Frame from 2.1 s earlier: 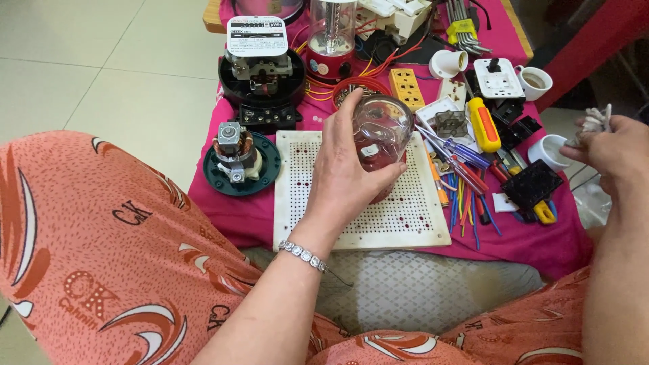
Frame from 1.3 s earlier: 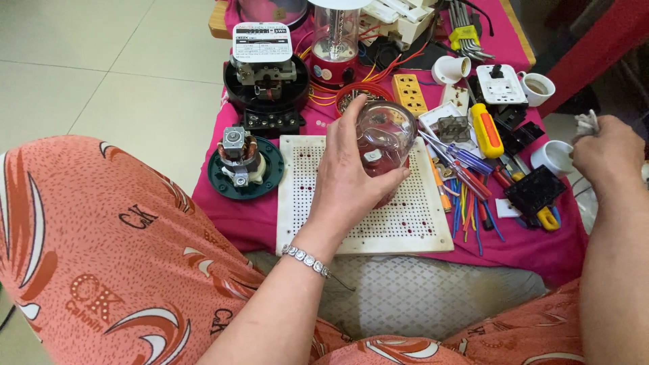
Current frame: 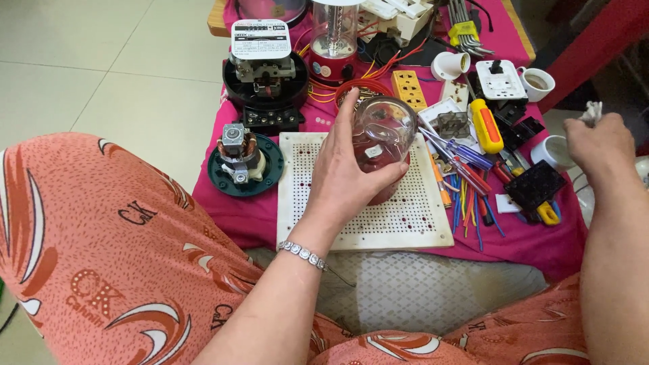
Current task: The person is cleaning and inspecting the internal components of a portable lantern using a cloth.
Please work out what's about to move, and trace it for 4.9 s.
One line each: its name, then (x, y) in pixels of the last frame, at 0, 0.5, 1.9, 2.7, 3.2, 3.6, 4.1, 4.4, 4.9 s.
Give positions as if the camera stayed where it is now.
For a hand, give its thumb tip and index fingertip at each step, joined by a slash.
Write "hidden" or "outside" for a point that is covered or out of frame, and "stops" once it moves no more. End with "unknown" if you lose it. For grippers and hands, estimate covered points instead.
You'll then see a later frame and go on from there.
red lantern with clear dome: (383, 143) (381, 145) (350, 139) stops
crumpled grey-white cloth: (591, 114) (595, 116) (383, 129) (377, 119) (367, 104) (363, 105) (363, 116) (357, 89) (349, 129)
left hand: (404, 172)/(355, 91) (405, 171)/(359, 95) (363, 145)/(319, 90) (365, 143)/(324, 101) (365, 139)/(315, 105) (366, 139)/(315, 102) (364, 139)/(315, 102) (366, 138)/(316, 103) (357, 139)/(319, 104)
right hand: (575, 123)/(597, 134) (586, 140)/(590, 133) (362, 135)/(359, 117) (352, 123)/(352, 115) (344, 113)/(344, 105) (341, 116)/(343, 110) (341, 121)/(341, 112) (333, 104)/(333, 95) (321, 131)/(318, 119)

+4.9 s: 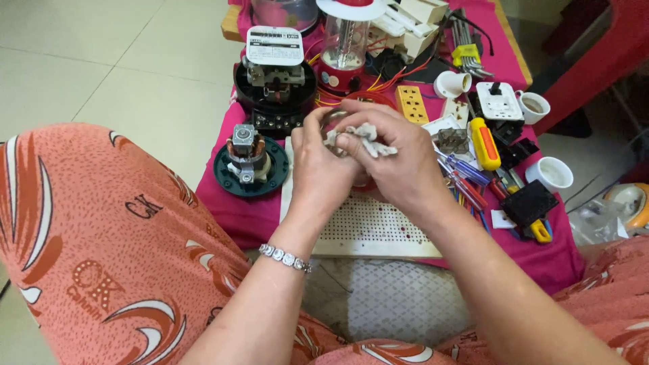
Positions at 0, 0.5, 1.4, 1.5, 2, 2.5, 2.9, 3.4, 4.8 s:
red lantern with clear dome: (355, 148) (361, 149) (361, 149) (361, 150) (361, 150) (359, 148) (369, 153) (362, 154) (377, 155)
crumpled grey-white cloth: (363, 139) (391, 126) (381, 123) (381, 121) (384, 135) (383, 124) (389, 107) (380, 120) (389, 106)
left hand: (367, 149)/(332, 112) (377, 152)/(337, 108) (380, 147)/(330, 108) (380, 149)/(330, 111) (378, 153)/(330, 111) (374, 150)/(327, 111) (386, 155)/(337, 112) (377, 155)/(330, 117) (395, 161)/(349, 115)
right hand: (336, 139)/(334, 127) (352, 126)/(347, 114) (354, 126)/(351, 117) (354, 125)/(352, 118) (355, 145)/(353, 138) (354, 130)/(355, 123) (363, 112)/(364, 106) (354, 125)/(353, 118) (369, 107)/(366, 102)

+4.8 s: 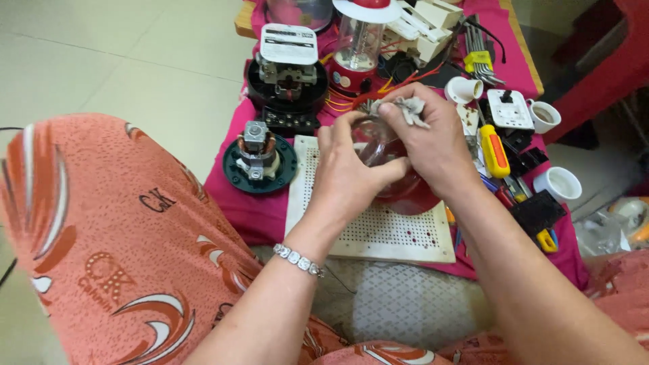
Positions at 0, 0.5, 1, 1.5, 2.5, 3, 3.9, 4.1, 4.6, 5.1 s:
red lantern with clear dome: (389, 159) (377, 154) (383, 151) (390, 153) (372, 142) (372, 154) (371, 155) (376, 156) stops
crumpled grey-white cloth: (405, 109) (398, 147) (407, 116) (421, 125) (407, 142) (405, 144) (392, 146) (397, 122) (397, 121) (387, 117)
left hand: (409, 166)/(362, 117) (384, 145)/(355, 109) (406, 149)/(360, 107) (409, 157)/(378, 105) (389, 152)/(347, 98) (391, 163)/(368, 119) (380, 166)/(363, 123) (394, 171)/(371, 124) (398, 174)/(368, 129) (399, 174)/(368, 134)
right hand: (384, 110)/(381, 104) (373, 147)/(374, 128) (385, 112)/(386, 104) (397, 123)/(398, 116) (378, 136)/(377, 119) (369, 139)/(370, 127) (368, 151)/(367, 136) (366, 127)/(364, 119) (372, 121)/(375, 118) (356, 123)/(359, 118)

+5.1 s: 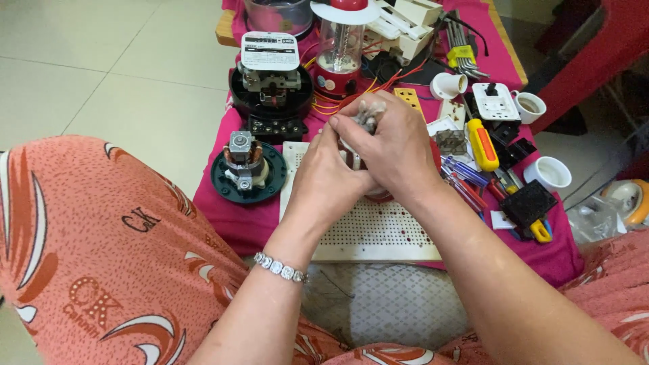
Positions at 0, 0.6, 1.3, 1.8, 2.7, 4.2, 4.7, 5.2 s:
crumpled grey-white cloth: (368, 118) (375, 124) (380, 130) (385, 162) (379, 137) (380, 134) (380, 148) (377, 128)
right hand: (337, 125)/(341, 120) (341, 127)/(348, 126) (344, 131)/(352, 129) (351, 159)/(357, 154) (346, 136)/(350, 136) (346, 135)/(357, 134) (342, 142)/(357, 141) (343, 126)/(355, 129)

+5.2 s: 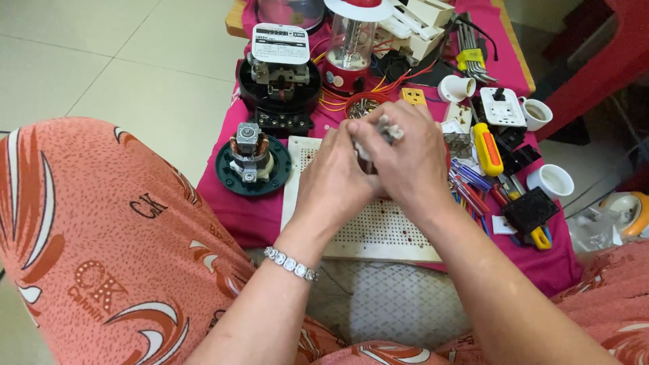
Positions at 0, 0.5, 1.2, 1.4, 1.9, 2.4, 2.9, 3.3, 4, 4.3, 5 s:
crumpled grey-white cloth: (385, 130) (396, 154) (422, 132) (407, 142) (395, 161) (391, 166) (393, 164) stops
left hand: (387, 177)/(365, 134) (390, 181)/(363, 134) (395, 163)/(365, 100) (380, 145)/(361, 95) (355, 145)/(361, 100) (348, 148)/(361, 109) (355, 148)/(361, 106) stops
right hand: (352, 127)/(363, 130) (362, 146)/(370, 146) (385, 132)/(391, 119) (387, 144)/(391, 128) (374, 154)/(384, 138) (370, 157)/(380, 143) (370, 155)/(382, 141) (370, 157)/(381, 142) (373, 154)/(386, 140) stops

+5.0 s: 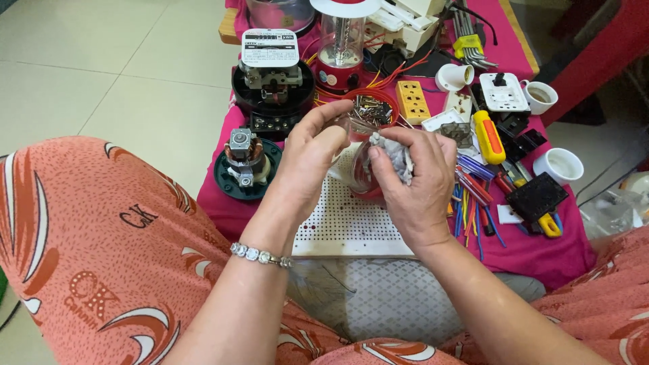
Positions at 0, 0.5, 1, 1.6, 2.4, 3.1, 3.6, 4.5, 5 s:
crumpled grey-white cloth: (392, 156) (393, 156) (391, 155) (386, 155) (390, 154) (409, 152) (407, 151) (371, 120) (405, 134)
left hand: (349, 142)/(355, 102) (347, 147)/(351, 104) (355, 145)/(354, 106) (348, 143)/(347, 111) (348, 148)/(349, 107) (396, 171)/(354, 95) (398, 177)/(348, 110) (400, 180)/(354, 127) (401, 181)/(354, 130)
right hand: (373, 148)/(384, 132) (372, 149)/(383, 133) (371, 149)/(381, 133) (366, 149)/(377, 133) (371, 149)/(380, 134) (400, 152)/(396, 134) (395, 151)/(387, 135) (343, 120)/(349, 119) (417, 129)/(408, 119)

